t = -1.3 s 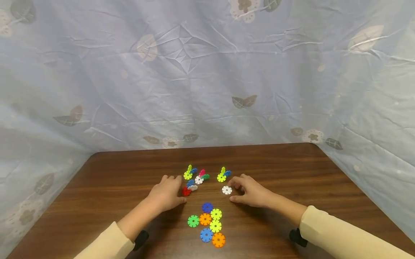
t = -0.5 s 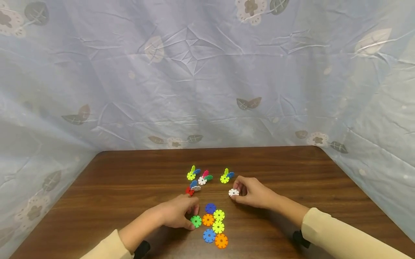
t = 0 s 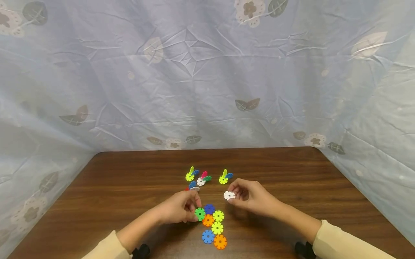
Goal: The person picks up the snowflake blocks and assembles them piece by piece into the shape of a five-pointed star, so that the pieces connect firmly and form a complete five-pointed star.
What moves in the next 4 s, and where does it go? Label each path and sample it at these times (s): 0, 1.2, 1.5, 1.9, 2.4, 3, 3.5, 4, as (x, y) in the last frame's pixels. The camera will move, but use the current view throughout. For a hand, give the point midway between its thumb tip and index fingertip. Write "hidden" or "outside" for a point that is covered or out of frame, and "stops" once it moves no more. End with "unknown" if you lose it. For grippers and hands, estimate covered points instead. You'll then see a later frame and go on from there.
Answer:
light green snowflake disc: (200, 214) (220, 196) (219, 196) (216, 197) (215, 194) (205, 190) stops
white snowflake disc: (229, 195) (230, 197) (228, 197) (224, 197) (222, 191) (214, 184) stops
left hand: (199, 212) (218, 196) (217, 196) (214, 197) (212, 195) (206, 189) stops
right hand: (228, 197) (228, 198) (227, 198) (223, 198) (221, 194) (220, 204) (215, 217) (220, 209)

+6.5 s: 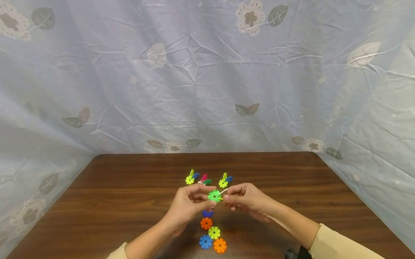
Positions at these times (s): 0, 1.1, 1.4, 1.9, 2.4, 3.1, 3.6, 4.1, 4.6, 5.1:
light green snowflake disc: (215, 196) (200, 186) (201, 187) (203, 188) (208, 192) (210, 193) (210, 192) (204, 178) (200, 177) (189, 175)
white snowflake disc: (223, 191) (205, 178) (206, 179) (208, 180) (213, 184) (216, 185) (216, 185) (212, 173) (209, 173) (197, 171)
neon yellow snowflake disc: (220, 199) (209, 185) (209, 185) (212, 187) (217, 191) (219, 192) (218, 192) (213, 180) hidden hidden
orange snowflake disc: (220, 245) (220, 245) (220, 245) (225, 245) (232, 197) (230, 190) (227, 191) (221, 182) (216, 184) (205, 180)
left hand: (216, 196) (200, 186) (201, 186) (203, 187) (208, 190) (210, 192) (210, 190) (211, 178) (210, 178) (199, 175)
right hand: (222, 197) (217, 242) (216, 245) (221, 243) (228, 200) (227, 192) (224, 193) (219, 184) (216, 185) (229, 180)

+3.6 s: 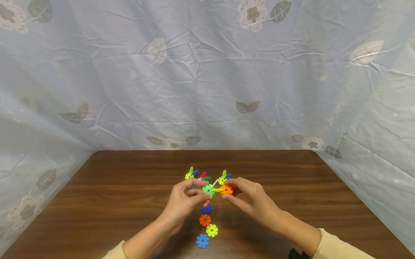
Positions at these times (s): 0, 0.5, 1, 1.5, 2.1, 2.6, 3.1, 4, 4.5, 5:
light green snowflake disc: (209, 191) (203, 176) (200, 175) (188, 173) (185, 173) (188, 175) (191, 179) (189, 180) stops
white snowflake disc: (215, 183) (212, 171) (209, 171) (196, 169) (194, 170) (196, 171) (198, 173) (195, 173) stops
neon yellow snowflake disc: (217, 190) (212, 178) hidden hidden hidden hidden hidden (198, 180) stops
orange snowflake disc: (226, 190) (220, 181) (215, 182) (204, 178) (200, 180) (203, 181) (207, 181) (206, 180) (205, 179) (204, 182)
yellow and blue snowflake cluster: (224, 176) (224, 176) (224, 176) (224, 176) (218, 173) (222, 178) (219, 187) (217, 186) (215, 187) (212, 191)
left hand: (209, 188) (210, 176) (209, 176) (198, 173) (195, 173) (198, 175) (203, 177) (204, 179) (203, 180) (203, 183)
right hand: (223, 192) (219, 182) (215, 184) (228, 178) (216, 175) (219, 176) (216, 187) (211, 185) (212, 183) (211, 188)

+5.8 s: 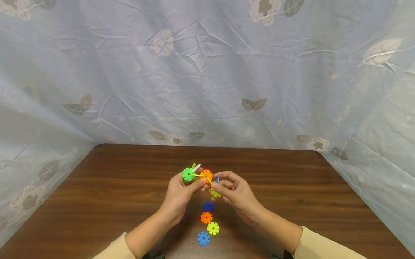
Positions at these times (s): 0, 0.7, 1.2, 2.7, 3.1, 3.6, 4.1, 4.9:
light green snowflake disc: (189, 174) (181, 167) (179, 159) (189, 153) (194, 152) (197, 152) stops
white snowflake disc: (196, 168) (189, 160) (188, 154) (199, 151) (204, 152) (206, 153) stops
neon yellow snowflake disc: (198, 176) (190, 168) (187, 162) (195, 158) (200, 158) stops
orange snowflake disc: (206, 176) (198, 168) (195, 164) (202, 163) (206, 165) stops
yellow and blue snowflake cluster: (215, 187) (206, 180) (203, 178) (205, 178) (207, 180) stops
dark blue snowflake disc: (208, 206) (208, 206) (208, 206) (221, 169) (221, 170) (221, 173) (220, 175) (219, 176)
right hand: (213, 181) (206, 176) (211, 177) (222, 170) (221, 171) (220, 174) stops

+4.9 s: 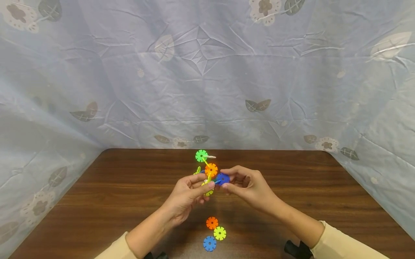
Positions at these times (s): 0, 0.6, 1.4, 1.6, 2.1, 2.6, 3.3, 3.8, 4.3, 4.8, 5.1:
light green snowflake disc: (202, 156) (204, 145) (189, 147) (178, 146) (175, 146) (176, 146) (180, 147) (181, 147) (183, 148) (189, 149) (192, 150)
white snowflake disc: (211, 157) (212, 150) (197, 152) (186, 150) (183, 149) (184, 150) (188, 151) (189, 151) (191, 151) (197, 153) (200, 154)
neon yellow snowflake disc: (206, 163) (206, 153) (189, 154) (179, 153) (178, 153) (178, 154) (181, 154) (183, 154) (185, 155) (191, 156) (193, 157)
orange snowflake disc: (211, 170) (206, 161) (190, 162) (181, 159) (179, 160) (180, 160) (183, 161) (184, 162) (186, 162) (192, 164) (195, 164)
yellow and blue snowflake cluster: (210, 185) (198, 172) (182, 173) (173, 171) (170, 172) (171, 173) (174, 173) (176, 173) (178, 173) (184, 175) (186, 176)
dark blue snowflake disc: (222, 179) (213, 173) (196, 173) (187, 169) (185, 169) (186, 170) (189, 171) (190, 172) (193, 172) (199, 173) (202, 174)
red, white and blue snowflake cluster: hidden hidden (197, 189) (197, 189) (197, 189) (196, 191) (200, 192) (204, 195) (214, 183) (220, 177) (223, 175)
left hand: (213, 180) (204, 168) (189, 167) (182, 165) (179, 165) (180, 166) (183, 166) (184, 166) (186, 167) (192, 168) (193, 169)
right hand: (222, 180) (212, 175) (199, 172) (202, 175) (193, 189) (193, 189) (199, 195) (202, 195) (212, 185) (217, 176) (220, 175)

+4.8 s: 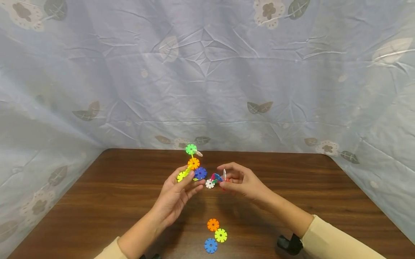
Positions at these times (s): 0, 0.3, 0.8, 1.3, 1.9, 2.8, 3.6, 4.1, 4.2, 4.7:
light green snowflake disc: (191, 150) (194, 150) (195, 151) (197, 152) (199, 152) (199, 152) (202, 141) (197, 140) stops
white snowflake disc: (199, 154) (202, 155) (204, 155) (206, 156) (207, 156) (206, 157) (208, 147) (203, 147) stops
neon yellow snowflake disc: (193, 157) (195, 158) (198, 159) (200, 159) (201, 159) (200, 160) (201, 149) (197, 148) stops
orange snowflake disc: (194, 164) (196, 165) (199, 166) (201, 166) (203, 167) (200, 168) (201, 157) (195, 156) stops
yellow and blue snowflake cluster: (185, 175) (188, 176) (191, 177) (193, 178) (194, 177) (193, 180) (191, 168) (185, 166) (182, 166) (182, 164)
dark blue snowflake disc: (201, 173) (203, 174) (207, 175) (209, 176) (210, 177) (207, 178) (205, 169) (198, 168) stops
red, white and blue snowflake cluster: (222, 178) (225, 176) (223, 178) (225, 183) (223, 183) (217, 184) (214, 178) (209, 179) (206, 179) (203, 180)
left hand: (193, 169) (195, 169) (199, 171) (202, 172) (205, 172) (204, 175) (208, 170) (204, 169) stops
right hand: (218, 177) (221, 175) (219, 178) (220, 177) (216, 178) (212, 178) (210, 172) (211, 178) (214, 188) (217, 237)

